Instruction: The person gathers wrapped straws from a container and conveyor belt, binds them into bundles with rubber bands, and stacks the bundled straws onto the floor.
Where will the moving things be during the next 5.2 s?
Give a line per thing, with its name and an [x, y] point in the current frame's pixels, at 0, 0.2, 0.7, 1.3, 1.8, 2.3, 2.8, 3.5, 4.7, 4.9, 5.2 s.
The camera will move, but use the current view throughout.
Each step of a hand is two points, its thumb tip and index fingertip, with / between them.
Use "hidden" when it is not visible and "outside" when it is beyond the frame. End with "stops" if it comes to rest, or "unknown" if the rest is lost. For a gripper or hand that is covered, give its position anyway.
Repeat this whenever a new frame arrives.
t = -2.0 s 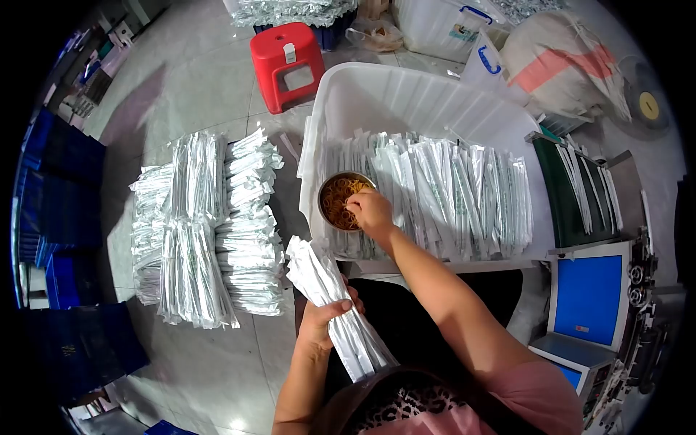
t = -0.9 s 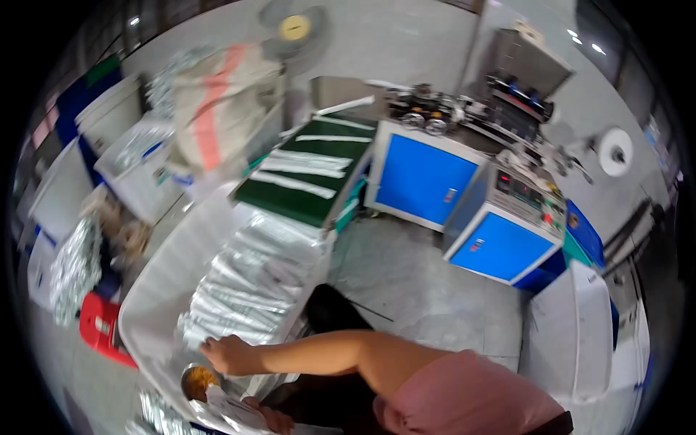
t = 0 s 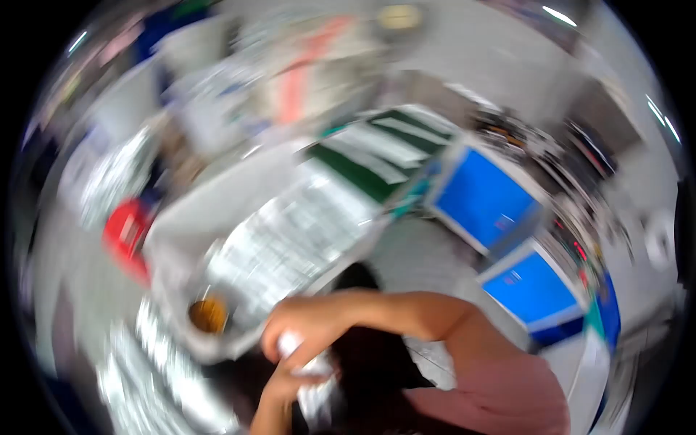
bundle of wrapped straws: [310, 378] [290, 385] [175, 399] [174, 388] hidden hidden hidden hidden hidden hidden hidden
bundle of wrapped straws: hidden hidden hidden hidden hidden [312, 210] [290, 219] [269, 312] [259, 350] [255, 349] [253, 350]
few wrapped straws: hidden hidden hidden hidden hidden hidden hidden hidden [283, 256] [291, 245] [274, 274]
left hand: [322, 380]/[327, 356] [308, 399]/[307, 365] [201, 415]/[183, 418] [188, 390]/[171, 395] [228, 363]/[212, 358] [231, 369]/[222, 362] [250, 323]/[236, 315] [253, 289]/[272, 278] [256, 342]/[262, 325] [253, 344]/[260, 326] [251, 344]/[256, 330]
right hand: [298, 367]/[281, 359] [279, 378]/[256, 355] [234, 362]/[228, 356] [293, 249]/[299, 227] [324, 216]/[345, 204] [323, 227]/[327, 205] [296, 227]/[296, 212] [273, 326]/[269, 326] [281, 255]/[278, 249] [290, 249]/[295, 244] [270, 279]/[277, 280]

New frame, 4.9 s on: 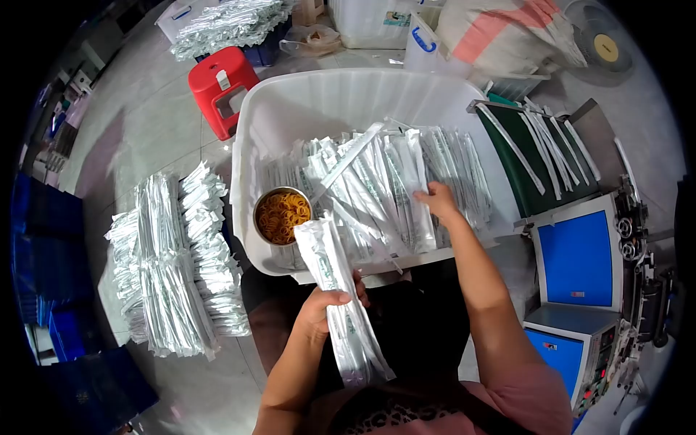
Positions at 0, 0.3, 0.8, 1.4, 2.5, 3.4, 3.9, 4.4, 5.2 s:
bundle of wrapped straws: [341, 302] [336, 301] [344, 304] [263, 318] [386, 332] [388, 330] [131, 287] [151, 315] hidden
few wrapped straws: [419, 190] [408, 225] hidden hidden hidden hidden hidden hidden hidden
left hand: [345, 299]/[359, 276] [339, 295]/[350, 276] [367, 316]/[382, 288] [264, 315]/[270, 293] [364, 304]/[380, 297] [396, 358]/[403, 325] [153, 312]/[134, 304] [144, 315]/[144, 309] [260, 297]/[263, 301]
right hand: [416, 193]/[422, 191] [401, 229]/[406, 232] [313, 243]/[314, 205] [289, 231]/[288, 230] [431, 305]/[423, 285] [415, 297]/[390, 233] [256, 291]/[252, 274] [276, 278]/[278, 275] [426, 184]/[437, 168]

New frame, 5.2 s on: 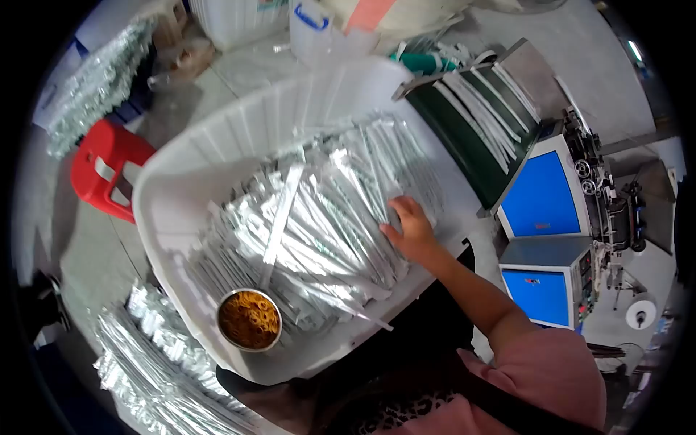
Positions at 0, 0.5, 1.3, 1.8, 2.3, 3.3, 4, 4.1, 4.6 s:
bundle of wrapped straws: hidden hidden hidden [384, 176] [406, 241] [357, 350] [389, 355] [382, 352] [332, 381]
single wrapped straw: [281, 223] [281, 223] [252, 214] [310, 323] [346, 297] hidden hidden hidden hidden
left hand: [266, 375]/[269, 374] [282, 408]/[277, 408] [273, 226]/[263, 230] [305, 322]/[303, 316] [341, 280]/[357, 260] [368, 351]/[366, 324] [394, 357]/[391, 317] [392, 354]/[390, 319] [315, 384]/[310, 351]
right hand: [382, 226]/[388, 202] [367, 314]/[372, 309] [401, 219]/[420, 185] [394, 192]/[404, 171] [411, 261]/[402, 227] [384, 279]/[387, 271] [354, 347]/[331, 287] [340, 333]/[328, 285] [337, 232]/[353, 218]

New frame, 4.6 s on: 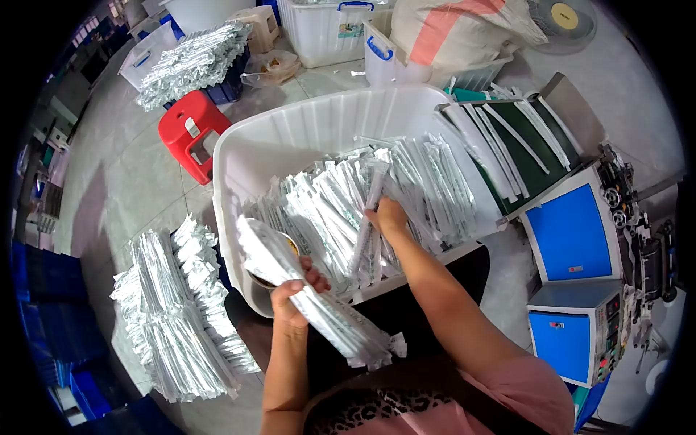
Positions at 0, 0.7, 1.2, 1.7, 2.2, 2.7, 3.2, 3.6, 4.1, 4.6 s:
bundle of wrapped straws: [313, 296] [326, 309] [322, 319] [278, 318] [258, 330] [277, 326] [280, 321] [277, 315] [300, 328] [338, 334]
left hand: [297, 286]/[306, 263] [303, 280]/[312, 269] [334, 333]/[359, 299] [275, 324]/[280, 300] [262, 324]/[259, 304] [280, 319]/[273, 295] [266, 302]/[263, 279] [273, 300]/[270, 282] [298, 332]/[318, 306] [371, 327]/[378, 306]
right hand: [366, 207]/[382, 201] [341, 303]/[344, 305] [293, 280]/[282, 261] [250, 243]/[248, 247] [276, 257]/[280, 257] [275, 291]/[277, 287] [271, 267]/[273, 262] [274, 280]/[278, 271] [322, 287]/[305, 280] [333, 307]/[296, 270]

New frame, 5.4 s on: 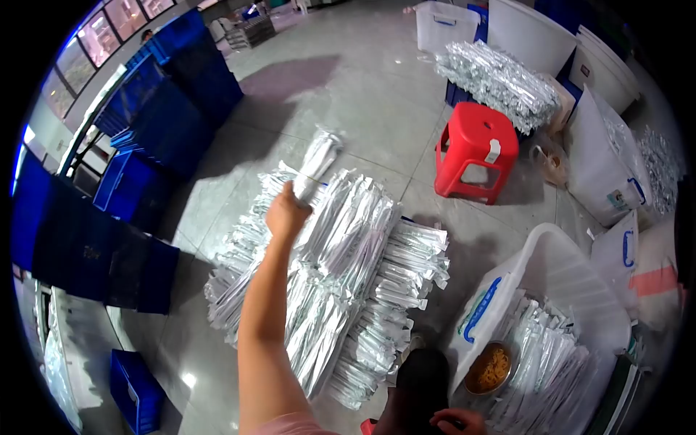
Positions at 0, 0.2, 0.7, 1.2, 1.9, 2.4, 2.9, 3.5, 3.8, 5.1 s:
bundle of wrapped straws: [307, 179] [309, 212] hidden hidden hidden hidden hidden hidden hidden hidden
bundle of wrapped straws: hidden hidden hidden [579, 386] [606, 397] outside outside outside outside outside
left hand: [310, 208]/[292, 184] [311, 221]/[301, 207] [353, 320]/[333, 306] [454, 407]/[452, 393] [485, 424]/[495, 414] outside outside outside/[474, 414] outside/[494, 405] [481, 433]/[484, 408]
right hand: [441, 423]/[437, 414] [454, 408]/[450, 399] [557, 393]/[575, 386] [570, 393]/[583, 392] [591, 410]/[605, 400] outside outside/[537, 429] [501, 366]/[501, 364] [512, 382]/[514, 377] [493, 377]/[491, 373]

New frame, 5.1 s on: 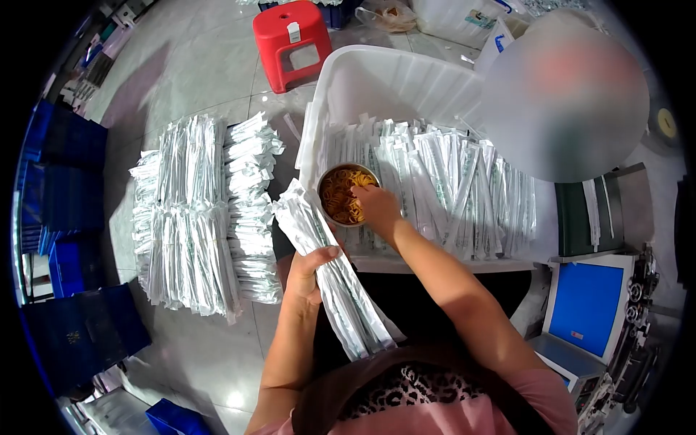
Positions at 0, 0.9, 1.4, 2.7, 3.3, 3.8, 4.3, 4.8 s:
bundle of wrapped straws: [332, 270] [397, 305] [428, 315] [164, 255] hidden hidden hidden hidden
left hand: [333, 252]/[332, 226] [414, 318]/[429, 276] [439, 358]/[435, 303] [167, 259]/[165, 261] [344, 252]/[327, 231] [373, 265]/[369, 248] [379, 267]/[379, 252] [416, 185]/[406, 185]
right hand: [361, 201]/[358, 199] [460, 252]/[459, 218] [459, 307]/[428, 241] [286, 270]/[284, 257] [451, 202]/[491, 186] [452, 204]/[487, 183] [441, 194]/[472, 170] [431, 197]/[459, 178]

